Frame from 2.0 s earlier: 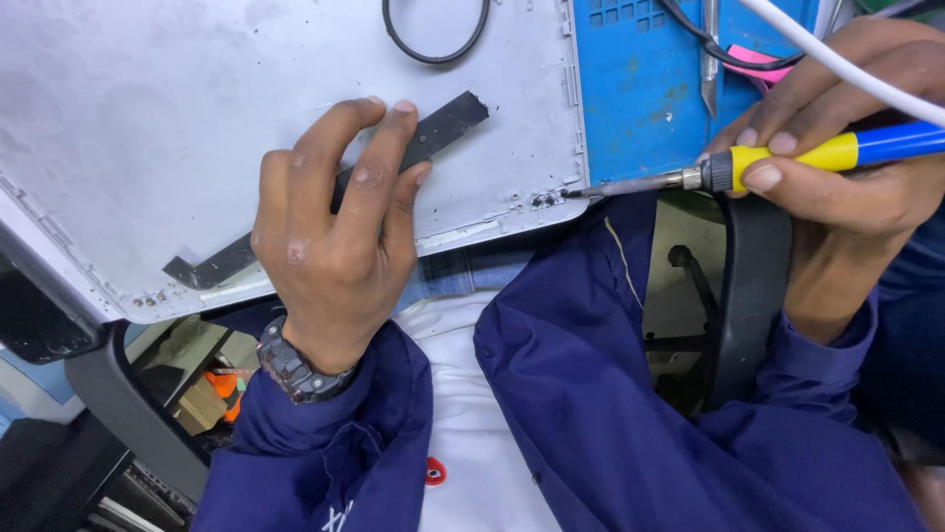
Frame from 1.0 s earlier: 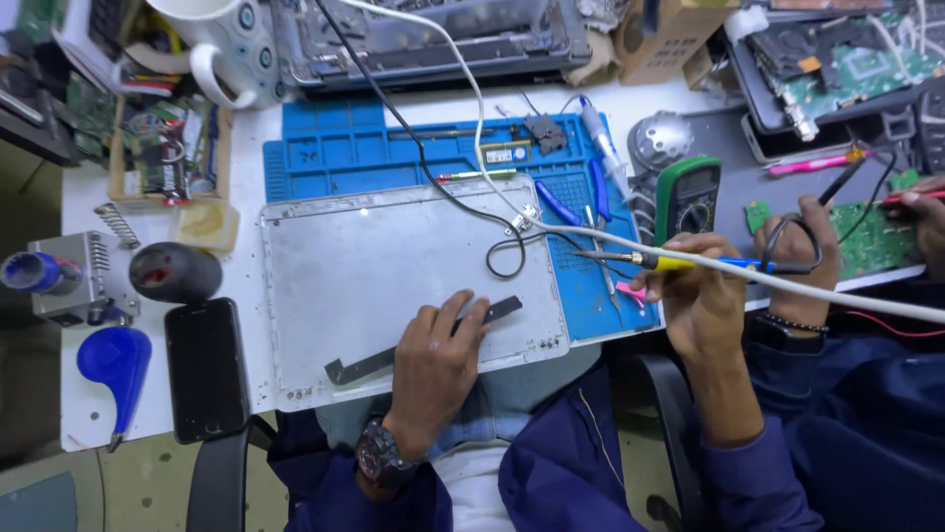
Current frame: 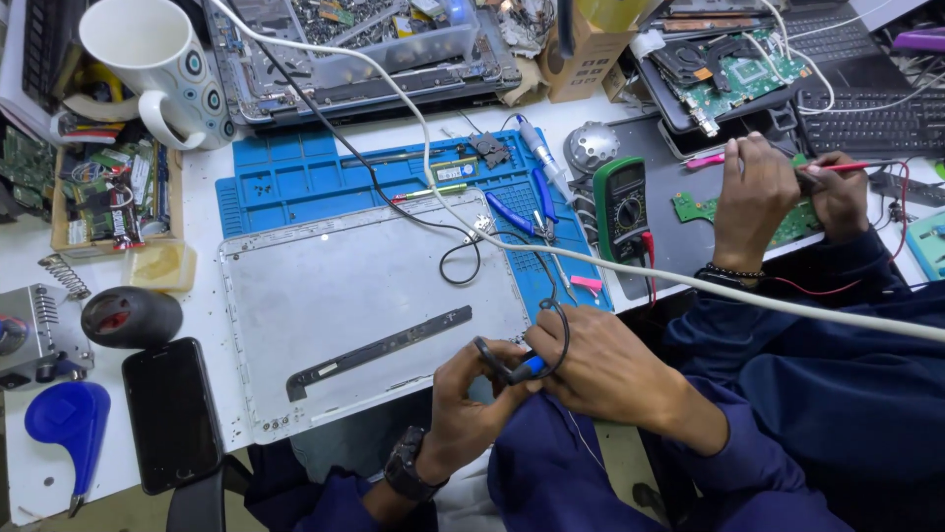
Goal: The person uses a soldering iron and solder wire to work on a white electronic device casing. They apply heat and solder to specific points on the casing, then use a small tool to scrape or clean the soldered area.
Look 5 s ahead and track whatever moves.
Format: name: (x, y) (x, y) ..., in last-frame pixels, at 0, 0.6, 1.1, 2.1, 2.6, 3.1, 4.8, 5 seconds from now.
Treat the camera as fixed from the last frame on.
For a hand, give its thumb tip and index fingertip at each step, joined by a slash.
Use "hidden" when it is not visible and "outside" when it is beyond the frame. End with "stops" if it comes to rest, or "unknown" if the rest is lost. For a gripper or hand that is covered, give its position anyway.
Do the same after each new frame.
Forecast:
yellow and blue soldering iron: (532, 365) (536, 364) (541, 360) (604, 316) (533, 355) (531, 331) (507, 324) (509, 317)
silver craft knife: (558, 269) (558, 269) (558, 269) (558, 269) (558, 269) (558, 269) (625, 290) (637, 332)
left hand: (540, 379)/(523, 355) (562, 448)/(559, 403) (553, 425)/(490, 467) (485, 358)/(454, 373) (518, 394)/(470, 352) (524, 371)/(499, 370) (507, 340)/(498, 338) (506, 332)/(502, 327)
right hand: (538, 367)/(547, 354) (557, 346)/(553, 345) (564, 332)/(562, 342) (625, 291)/(612, 294) (514, 380)/(527, 353) (517, 324)/(525, 331) (610, 304)/(614, 285) (599, 317)/(615, 311)

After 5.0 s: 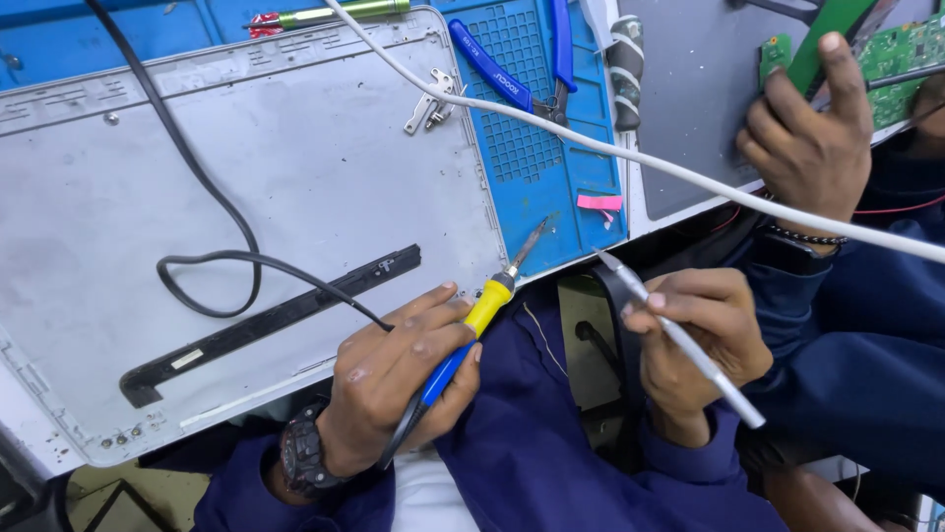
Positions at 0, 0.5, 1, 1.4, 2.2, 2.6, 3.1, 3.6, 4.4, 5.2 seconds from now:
yellow and blue soldering iron: (481, 313) (471, 300) (470, 295) (468, 298) (468, 297) (467, 294) (468, 295) (467, 295) (493, 320) (494, 323)
silver craft knife: (681, 338) (634, 270) (625, 266) (629, 253) (626, 259) (627, 260) (624, 262) (637, 260) (627, 264) (623, 266)
left hand: (476, 341)/(469, 334) (468, 324)/(464, 318) (462, 318)/(461, 317) (460, 320)/(463, 318) (458, 319)/(461, 324) (460, 317)/(463, 325) (465, 315)/(467, 327) (468, 329)/(471, 328) (501, 363)/(498, 353) (502, 367)/(500, 355)
right hand: (627, 313)/(654, 304) (601, 263)/(605, 255) (579, 256)/(589, 252) (584, 246)/(588, 239) (579, 250)/(586, 245) (579, 251)/(587, 246) (579, 252)/(586, 248) (591, 250)/(597, 247) (588, 250)/(588, 250) (582, 252)/(584, 252)

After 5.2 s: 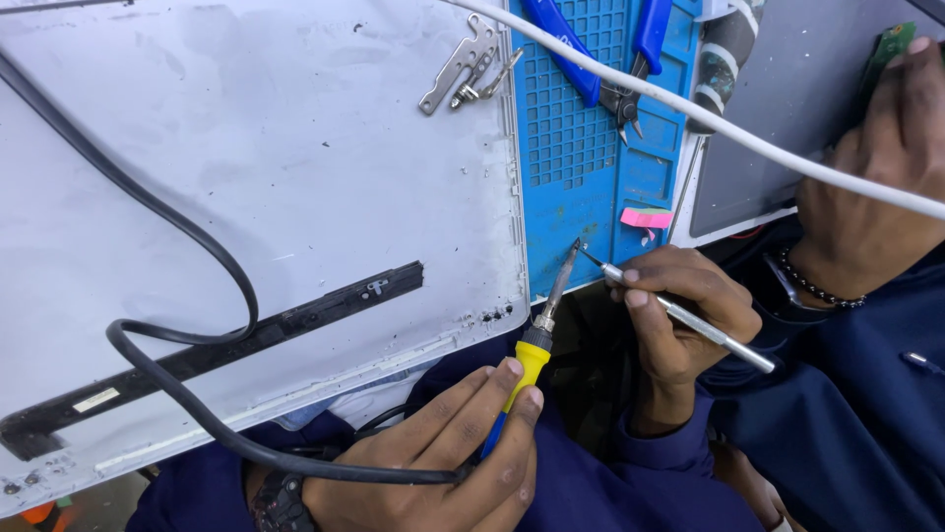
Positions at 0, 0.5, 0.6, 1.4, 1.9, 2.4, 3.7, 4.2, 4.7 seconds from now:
yellow and blue soldering iron: (523, 375) (523, 374) (523, 374) (523, 374) (523, 375) (535, 371) (560, 374) (566, 374) (558, 375)
silver craft knife: (681, 313) (679, 317) (677, 317) (680, 318) (679, 313) (686, 317) (706, 320) (703, 324) (702, 327)
left hand: (530, 439)/(526, 417) (530, 434)/(527, 413) (532, 435)/(526, 416) (529, 435)/(527, 413) (526, 430)/(532, 410) (535, 427)/(543, 405) (571, 415)/(576, 417) (573, 414)/(578, 418) (561, 421)/(567, 416)
right hand: (631, 285)/(631, 280) (632, 288)/(630, 285) (628, 286)/(628, 284) (631, 286)/(630, 282) (627, 281)/(627, 281) (635, 280)/(633, 283) (654, 284)/(646, 284) stops

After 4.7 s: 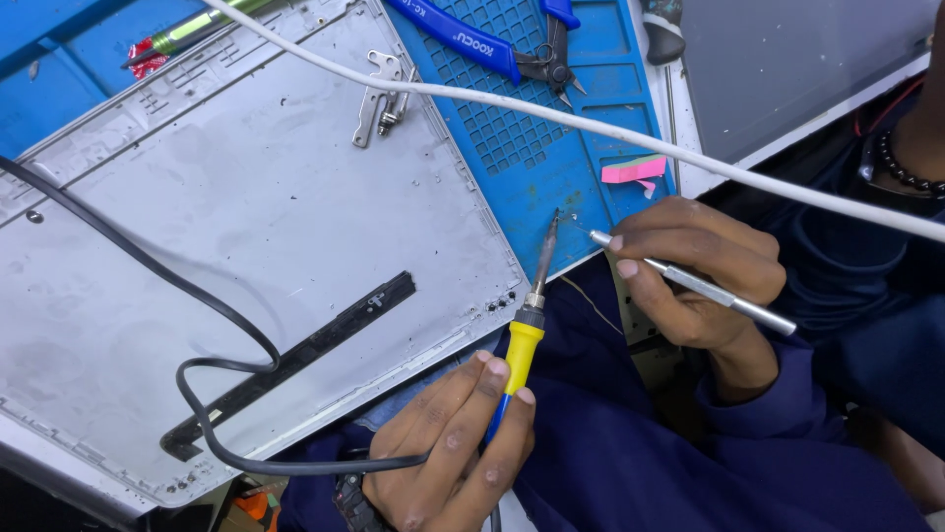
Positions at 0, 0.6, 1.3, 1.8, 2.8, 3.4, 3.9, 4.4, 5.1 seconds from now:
yellow and blue soldering iron: (520, 355) (516, 354) (516, 354) (517, 353) (511, 352) (511, 351) (508, 359) (496, 363) (477, 370)
silver craft knife: (685, 278) (679, 269) (673, 271) (674, 273) (660, 290) (661, 282) (661, 282) (637, 235) (617, 235)
left hand: (529, 398)/(531, 393) (525, 397)/(527, 391) (525, 394)/(528, 392) (520, 401)/(516, 376) (516, 409)/(506, 381) (514, 405)/(505, 374) (514, 407)/(509, 384) (513, 409)/(505, 394) (493, 411)/(486, 401)
right hand: (618, 251)/(615, 251) (616, 245)/(615, 245) (612, 249)/(610, 249) (609, 250)/(610, 248) (603, 252)/(597, 250) (601, 248)/(599, 249) (606, 245)/(605, 242) (612, 227)/(612, 189) (584, 227)/(594, 214)

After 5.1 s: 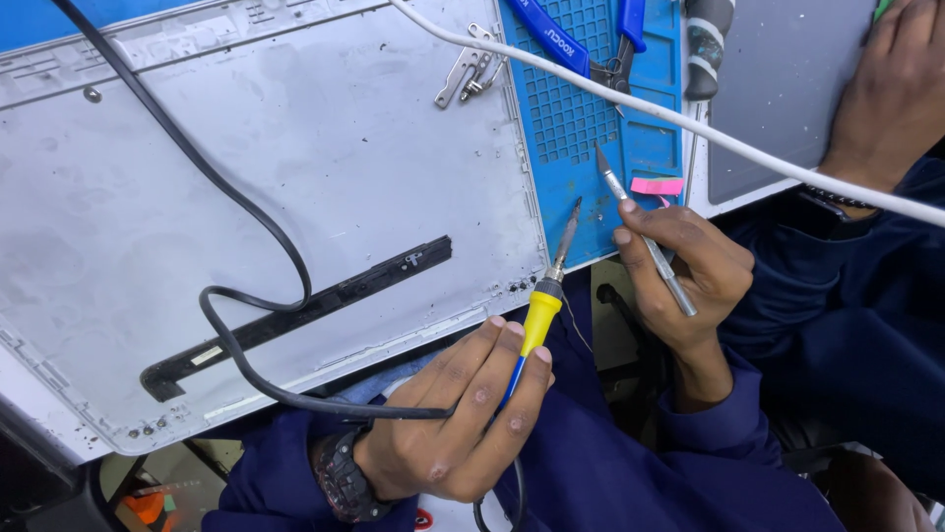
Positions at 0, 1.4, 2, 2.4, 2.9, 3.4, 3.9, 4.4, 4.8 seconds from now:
yellow and blue soldering iron: (537, 322) (550, 325) (544, 325) (543, 325) (544, 327) (554, 326) (567, 327) stops
silver craft knife: (647, 236) (688, 247) (673, 260) (670, 277) (668, 274) (671, 270) (683, 269) stops
left hand: (549, 362)/(542, 352) (556, 363)/(557, 356) (548, 363)/(554, 355) (551, 359)/(555, 359) (551, 362)/(555, 359) (560, 375)/(560, 363) (566, 378)/(573, 362) (574, 380)/(580, 368) (580, 384)/(586, 373)
right hand: (618, 225)/(629, 215) (700, 240)/(670, 219) (635, 242)/(662, 236) (634, 257)/(637, 245) (635, 251)/(636, 242) (638, 247)/(637, 239) (645, 248)/(642, 241) stops

